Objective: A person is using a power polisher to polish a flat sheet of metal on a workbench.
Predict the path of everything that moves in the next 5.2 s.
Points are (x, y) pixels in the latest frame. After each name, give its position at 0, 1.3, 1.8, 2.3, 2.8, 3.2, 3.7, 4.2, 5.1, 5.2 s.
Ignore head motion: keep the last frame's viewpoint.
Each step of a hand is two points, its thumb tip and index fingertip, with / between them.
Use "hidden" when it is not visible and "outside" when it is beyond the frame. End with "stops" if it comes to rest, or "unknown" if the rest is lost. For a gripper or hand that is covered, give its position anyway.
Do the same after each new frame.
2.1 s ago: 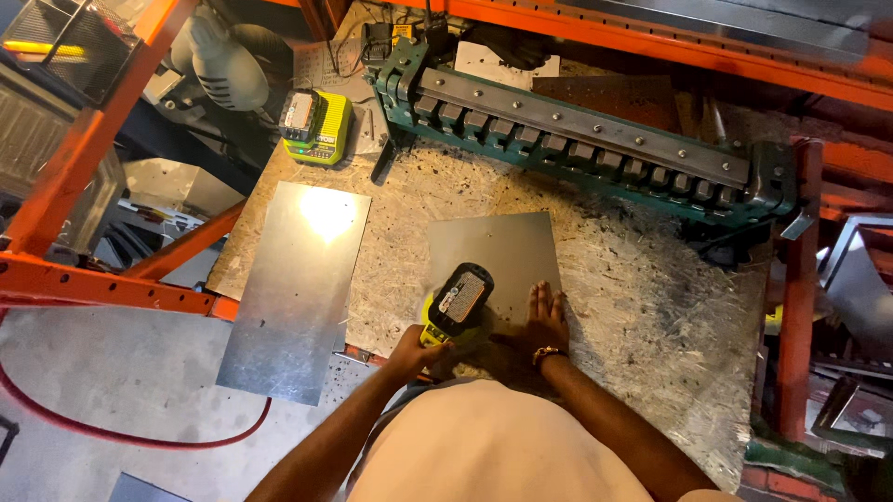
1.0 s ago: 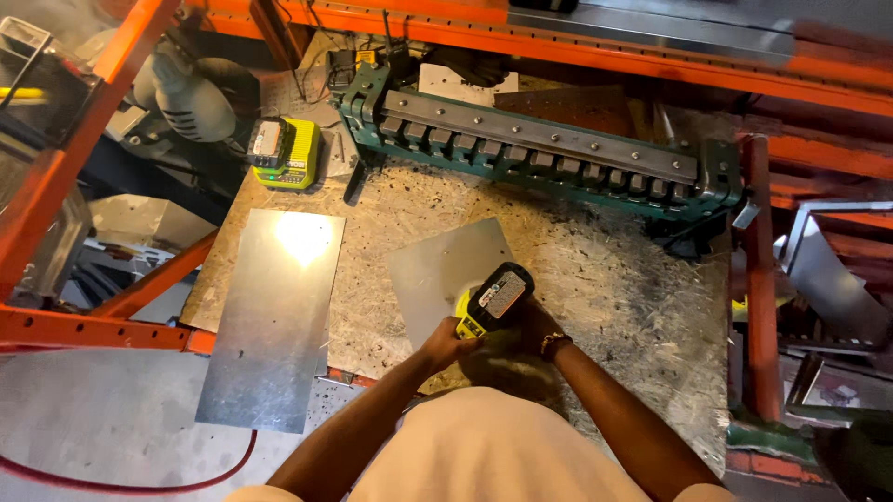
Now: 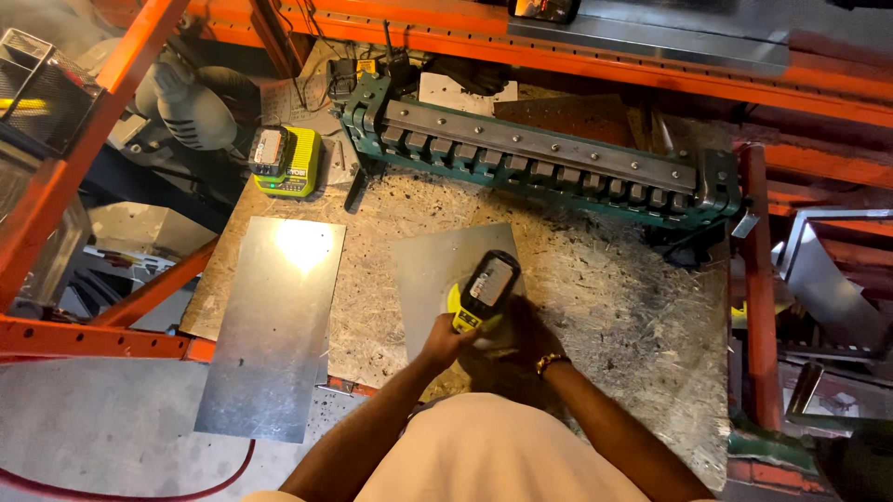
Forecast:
yellow-green cordless polisher: (483, 293) (466, 254) (491, 289) (514, 259) (487, 269) (493, 270) (442, 255) (428, 267) (462, 292) (470, 290)
small square metal sheet: (458, 287) (473, 302) (468, 302) (465, 307) (470, 316) (461, 317) (466, 317) stops
left hand: (485, 327)/(477, 332) (472, 285)/(459, 304) (493, 325)/(482, 327) (519, 288)/(506, 291) (486, 303)/(486, 297) (488, 303)/(489, 300) (448, 284)/(438, 297) (436, 300)/(428, 312) (461, 330)/(461, 332) (469, 324)/(469, 325)
right hand: (491, 359)/(502, 295) (500, 354)/(513, 324) (496, 359)/(503, 338) (503, 363)/(514, 331) (515, 354)/(519, 362) (477, 361)/(514, 313) (477, 362)/(519, 307) stops

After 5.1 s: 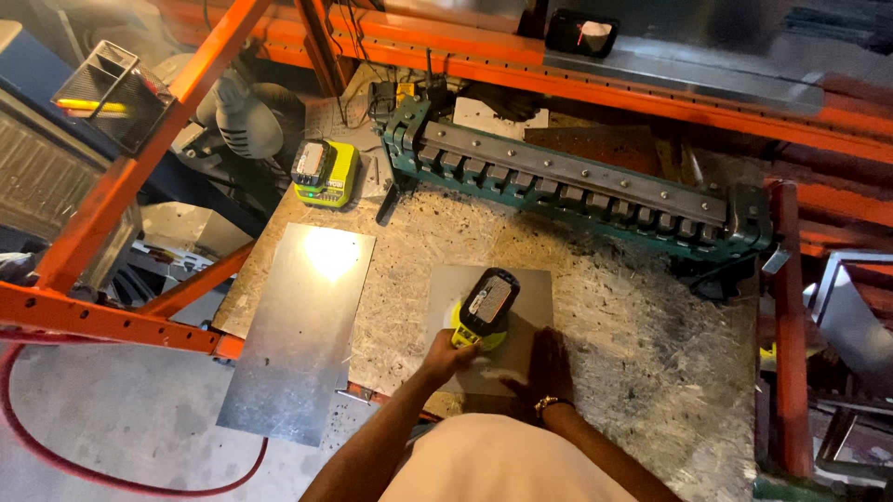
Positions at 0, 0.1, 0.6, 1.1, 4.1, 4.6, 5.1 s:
yellow-green cordless polisher: (484, 310) (492, 307) (506, 294) (523, 289) (448, 264) (438, 279) (474, 290)
left hand: (481, 346)/(481, 349) (489, 342)/(488, 343) (500, 328)/(502, 324) (517, 321)/(516, 318) (453, 290)/(446, 301) (442, 307)/(441, 314) (475, 322)/(473, 325)

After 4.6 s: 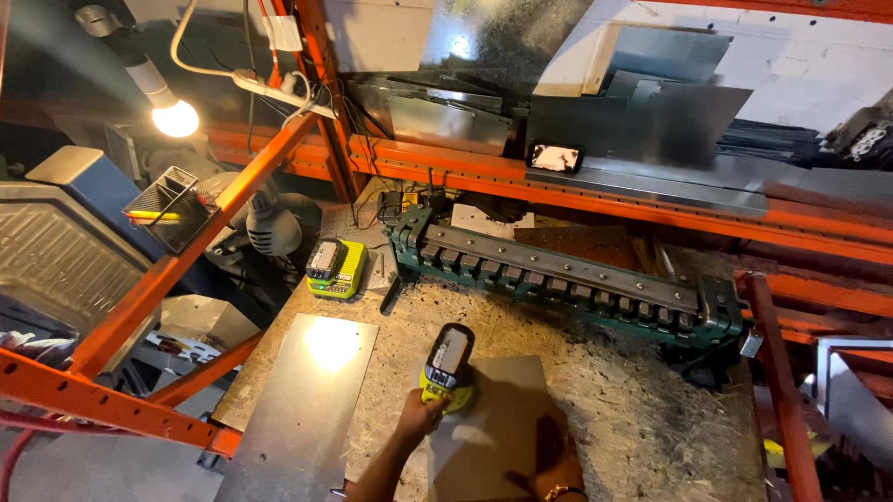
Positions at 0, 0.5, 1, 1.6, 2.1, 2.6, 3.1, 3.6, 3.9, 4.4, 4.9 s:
yellow-green cordless polisher: (446, 367) (481, 377) (500, 381) (514, 365) (500, 365) (507, 361) (509, 360) (529, 363) (523, 356) (515, 354) (502, 348)
left hand: (450, 396)/(449, 403) (484, 410)/(482, 414) (498, 414)/(498, 415) (513, 398)/(512, 394) (499, 397)/(498, 402) (507, 393)/(503, 395) (507, 392)/(503, 395) (525, 393)/(524, 390) (524, 386)/(522, 380) (516, 386)/(514, 385) (508, 376)/(501, 382)

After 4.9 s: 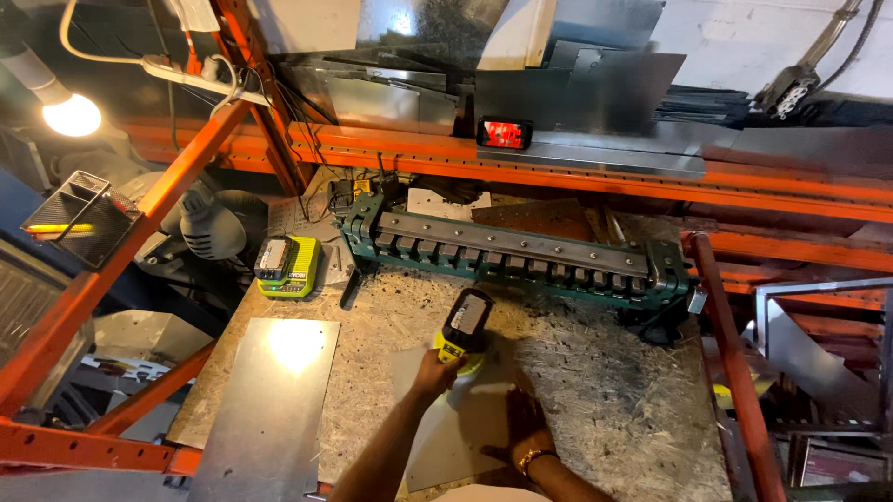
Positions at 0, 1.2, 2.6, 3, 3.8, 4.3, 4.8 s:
yellow-green cordless polisher: (462, 329) (430, 345) (420, 343) (441, 352) (493, 349) (489, 338) (492, 351)
left hand: (469, 356)/(464, 363) (438, 374)/(435, 385) (428, 371)/(425, 379) (448, 384)/(444, 390) (497, 382)/(495, 377) (493, 364)/(485, 372) (483, 378)/(487, 368)

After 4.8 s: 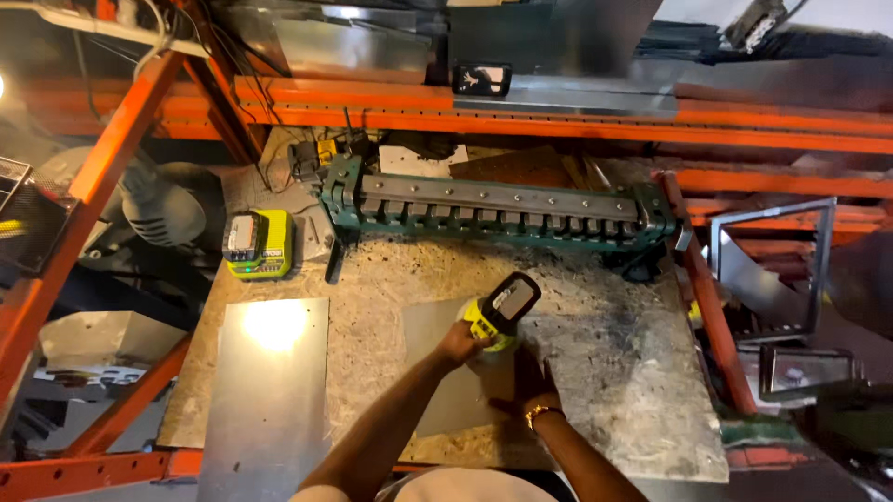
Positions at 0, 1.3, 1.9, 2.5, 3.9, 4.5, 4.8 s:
yellow-green cordless polisher: (501, 311) (465, 306) (472, 303) (496, 294) (481, 296) (491, 292) (477, 290)
small square metal sheet: (467, 361) (484, 372) (473, 368) stops
left hand: (496, 339)/(496, 328) (473, 336)/(468, 337) (474, 332)/(468, 336) (498, 324)/(496, 322) (485, 324)/(475, 333) (497, 321)/(487, 328) (483, 318)/(474, 331)
right hand: (488, 403)/(519, 348) (502, 411)/(536, 355) (493, 406)/(526, 354) (497, 406)/(523, 350) stops

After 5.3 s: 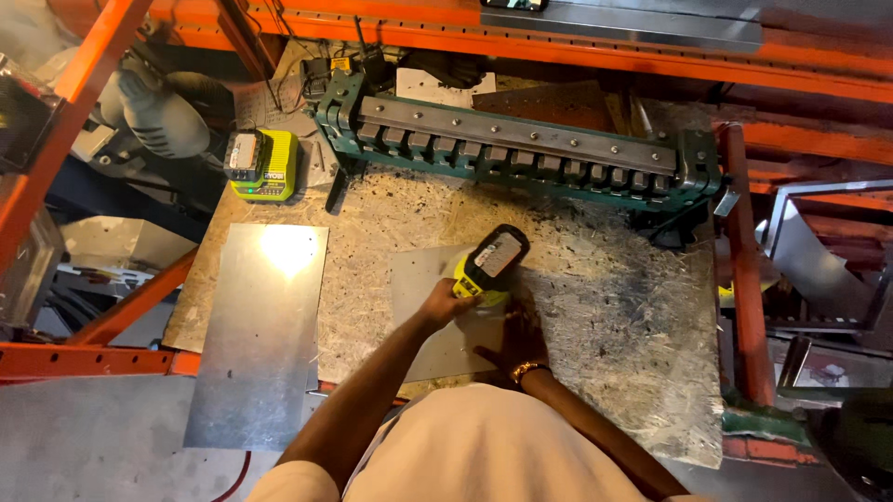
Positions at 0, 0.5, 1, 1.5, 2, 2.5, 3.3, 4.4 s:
yellow-green cordless polisher: (490, 265) (476, 241) (473, 268) (477, 247) (453, 270) (490, 260) (433, 268) (467, 261)
small square metal sheet: (456, 311) (456, 313) (455, 306) (458, 307) (463, 298) (466, 297) stops
left hand: (486, 298)/(476, 300) (478, 273)/(467, 283) (468, 301)/(459, 305) (475, 278)/(465, 287) (452, 303)/(442, 310) (485, 294)/(477, 297) (437, 302)/(426, 312) (466, 294)/(458, 298)
right hand: (474, 351)/(508, 312) (478, 353)/(511, 306) (473, 348)/(508, 298) (475, 348)/(512, 302) (476, 343)/(515, 296) stops

